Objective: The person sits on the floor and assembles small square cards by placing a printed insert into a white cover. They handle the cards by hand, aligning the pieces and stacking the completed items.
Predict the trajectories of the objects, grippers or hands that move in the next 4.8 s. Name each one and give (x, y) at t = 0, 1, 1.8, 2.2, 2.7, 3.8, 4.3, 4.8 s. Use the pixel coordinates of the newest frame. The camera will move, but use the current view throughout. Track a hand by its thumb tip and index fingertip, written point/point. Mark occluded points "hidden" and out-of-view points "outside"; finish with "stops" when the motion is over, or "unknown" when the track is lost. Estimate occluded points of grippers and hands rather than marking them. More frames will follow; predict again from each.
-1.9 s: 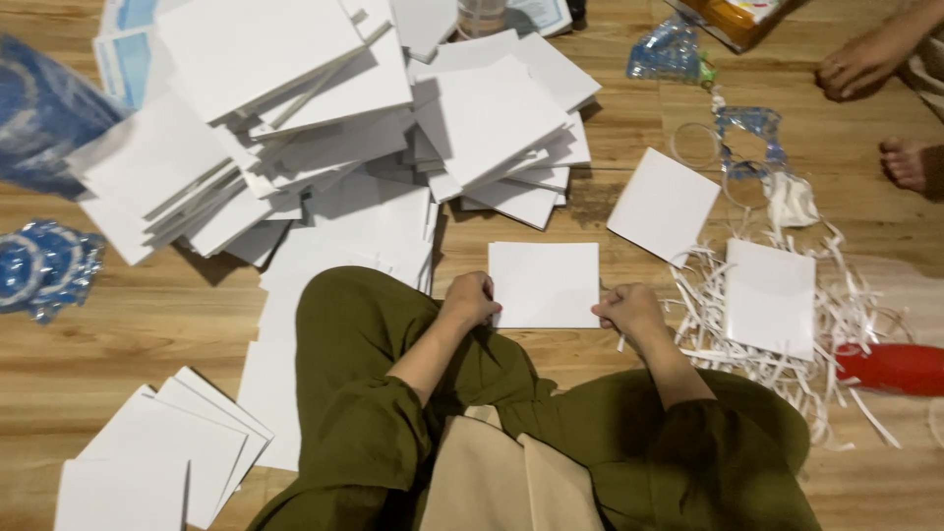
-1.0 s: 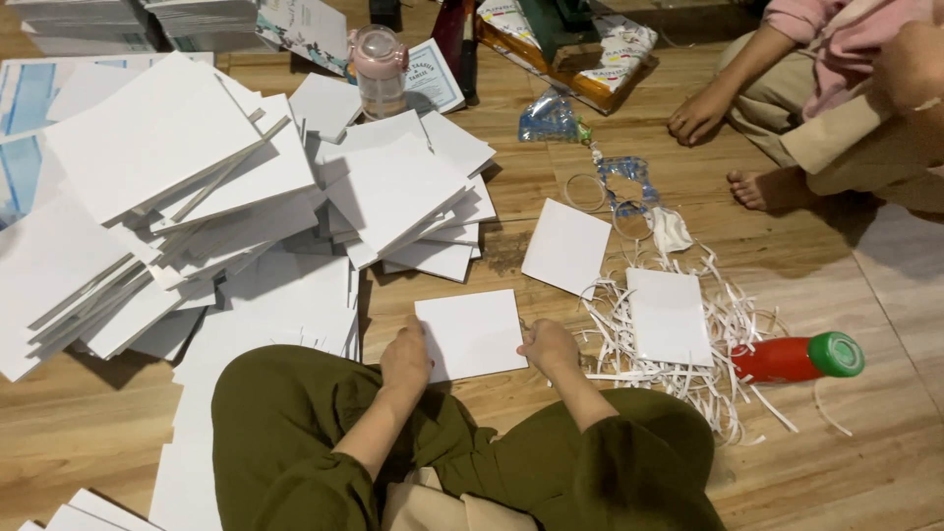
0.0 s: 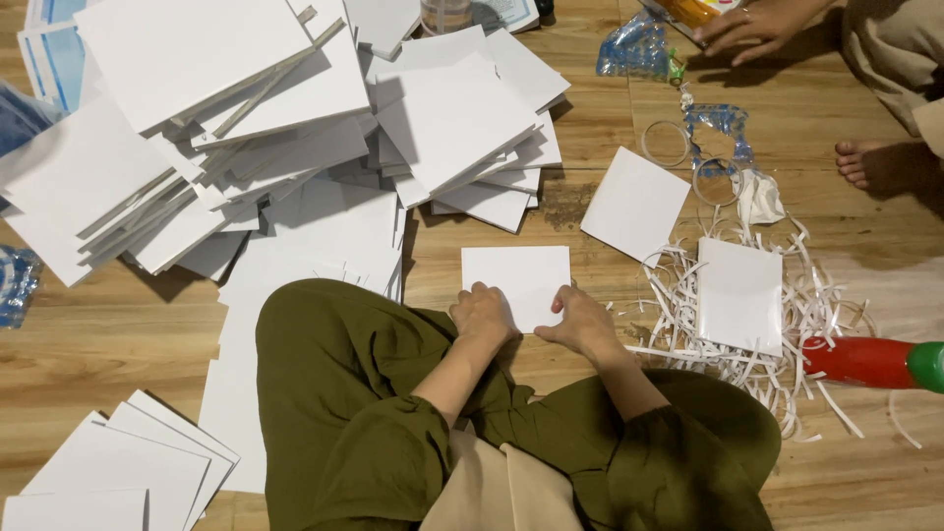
white covered booklet: (516, 285) (526, 292) (472, 113) stops
booklet insert with blue printed grid: (634, 205) (634, 205) (634, 205) (634, 205) (636, 194) (532, 285) (514, 288) (520, 288)
left hand: (506, 332)/(490, 306) (478, 321)/(468, 306) (438, 191)/(388, 158) (353, 243)/(349, 223) (365, 235)/(369, 219) (486, 300)/(486, 264) (441, 266)/(429, 241) (470, 303)/(455, 299)
right hand: (538, 334)/(557, 316) (570, 328)/(584, 314) (632, 273)/(633, 268) (561, 292)/(574, 286) (574, 219)/(610, 216) (592, 296)/(610, 283) (588, 301)/(601, 286) (480, 333)/(483, 328)

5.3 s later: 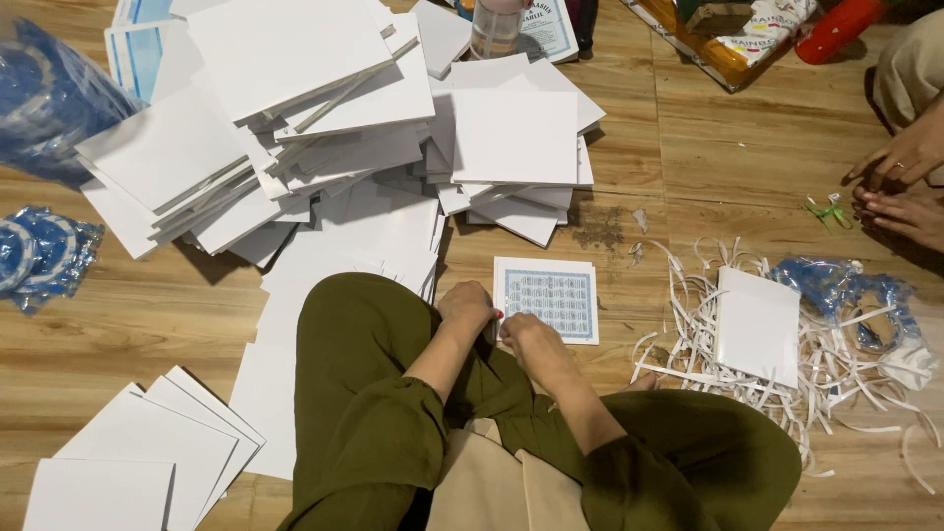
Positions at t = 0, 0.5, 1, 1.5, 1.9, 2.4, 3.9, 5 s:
booklet insert with blue printed grid: (546, 301) (546, 303) (543, 300) (546, 299) (548, 299) (548, 298) (608, 275) (595, 283)
white cover sheet: hidden hidden hidden hidden hidden hidden (386, 221) (380, 249)
thin white paper strip: hidden hidden hidden hidden hidden (865, 317) (691, 311) (645, 339)
left hand: (492, 311)/(479, 308) (482, 309)/(476, 307) (496, 313)/(479, 306) (480, 306)/(479, 307) (484, 306)/(481, 307) (493, 313)/(480, 302) (417, 258)/(430, 237) (419, 293)/(436, 251)
right hand: (506, 339)/(505, 336) (502, 332)/(505, 329) (574, 332)/(576, 324) (507, 332)/(507, 326) (521, 341)/(519, 330) (805, 351)/(818, 342) (692, 311)/(689, 299) (581, 339)/(583, 312)

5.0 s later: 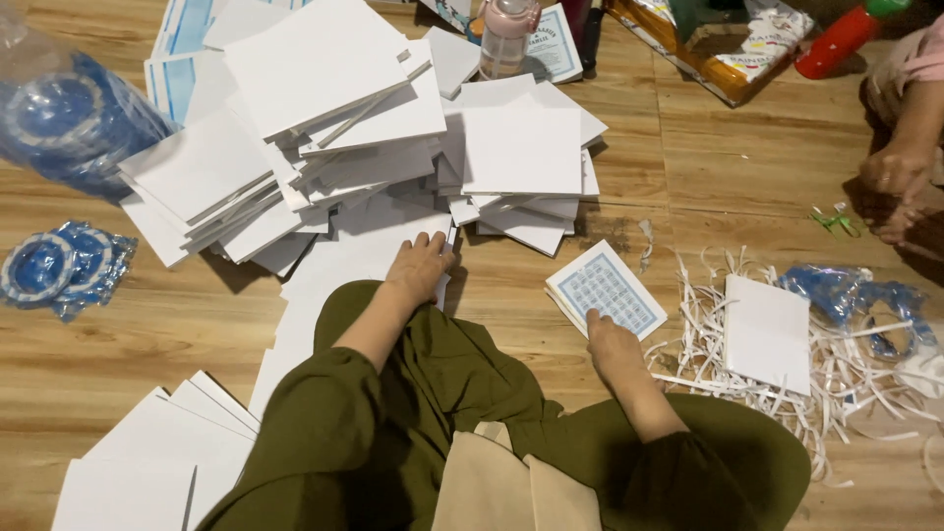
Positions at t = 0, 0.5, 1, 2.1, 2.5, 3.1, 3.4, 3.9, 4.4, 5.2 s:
booklet insert with blue printed grid: (606, 292) (617, 282) (608, 283) (584, 287) stops
white cover sheet: (395, 258) (541, 277) (533, 378) (528, 303) (551, 320) (591, 294) (596, 260) (587, 263) (551, 289) (556, 287)
thin white paper strip: (656, 348) (649, 318) (642, 288) (663, 288) stops
left hand: (432, 301)/(449, 260) (552, 214)/(550, 207) (566, 318)/(555, 311) (482, 241)/(486, 254) (539, 247)/(532, 253) (573, 286)/(582, 279) (550, 299)/(575, 305) (529, 294)/(523, 289) (503, 295)/(497, 288) (510, 293)/(503, 295)
right hand: (592, 348)/(594, 321) (588, 337)/(595, 318) (624, 318)/(626, 321) (609, 303)/(595, 302) (615, 311)/(609, 303) (680, 294)/(628, 297) (664, 303)/(653, 296) (648, 302)/(642, 300) (595, 322)/(597, 325) (600, 322)/(604, 322)

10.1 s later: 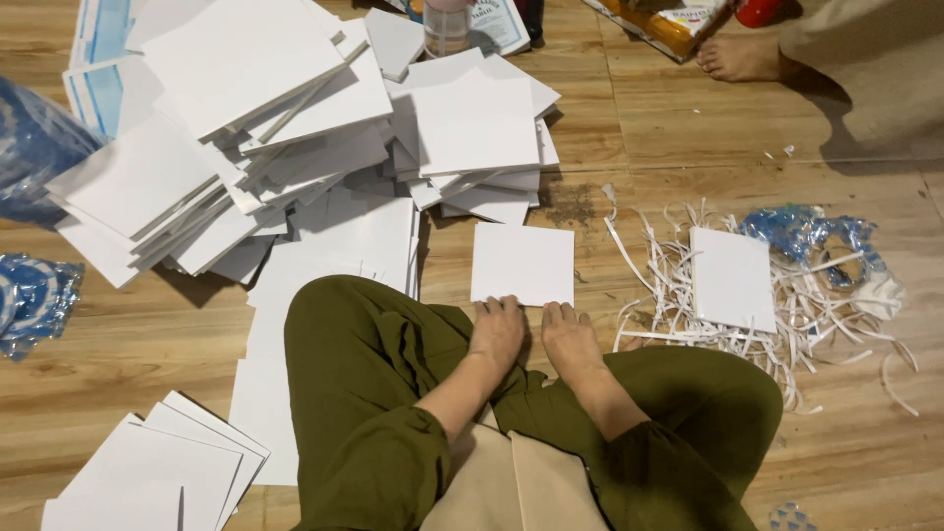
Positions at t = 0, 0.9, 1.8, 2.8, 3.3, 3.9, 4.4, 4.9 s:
white cover sheet: (522, 265) (525, 270) (507, 106) (445, 81) stops
stack of booklet inserts: (130, 184) (130, 184) (130, 184) (148, 190) (146, 187) (100, 256) (362, 255) (526, 279)
left hand: (506, 326)/(505, 309) (485, 292)/(458, 278) (434, 146)/(402, 109) (119, 202)/(92, 247) (127, 198)/(137, 230) (91, 309)/(99, 311) (288, 324)/(282, 292) (474, 310)/(470, 257)
right hand: (558, 329)/(550, 312) (573, 296)/(582, 297) (574, 165)/(578, 152) (527, 300)/(523, 294) (521, 300)/(515, 297) (520, 299)/(519, 295) (532, 261)/(500, 267) (567, 290)/(581, 263)

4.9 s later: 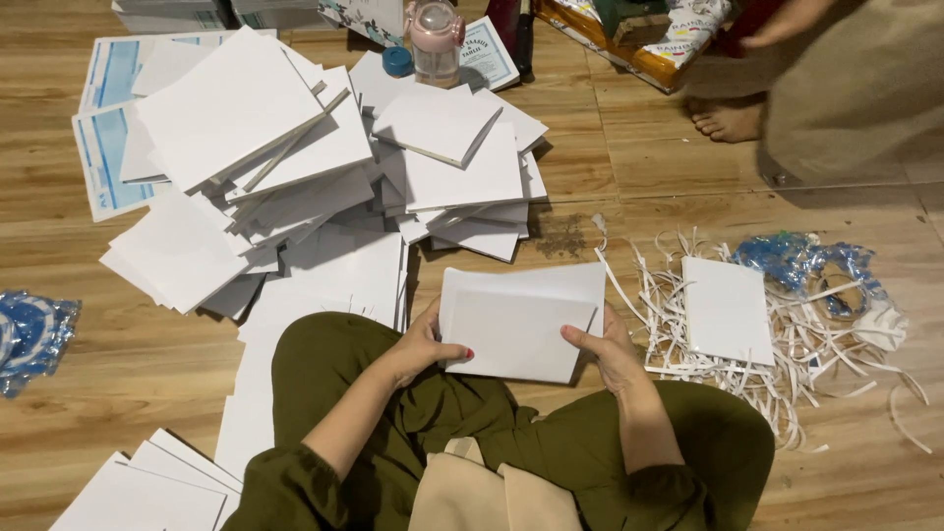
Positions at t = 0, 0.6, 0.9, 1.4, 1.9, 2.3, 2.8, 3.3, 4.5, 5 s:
stack of booklet inserts: (519, 324) (506, 317) (516, 325) (521, 325) (506, 337) (463, 323) (446, 335) (481, 359) (623, 192) (568, 191)
left hand: (466, 359)/(461, 302) (459, 348)/(454, 306) (457, 341)/(468, 303) (456, 337)/(462, 298) (455, 326)/(435, 306) (391, 330)/(425, 314) (423, 356)/(424, 320) (427, 321)/(446, 325) (427, 314)/(453, 312) (433, 308)/(457, 306)
right hand: (561, 336)/(576, 306) (533, 355)/(546, 321) (541, 335)/(550, 299) (553, 333)/(557, 296) (550, 328)/(570, 305) (514, 358)/(509, 345) (474, 437)/(496, 356) (523, 342)/(521, 342) (672, 202)/(646, 219) (677, 278)/(717, 281)

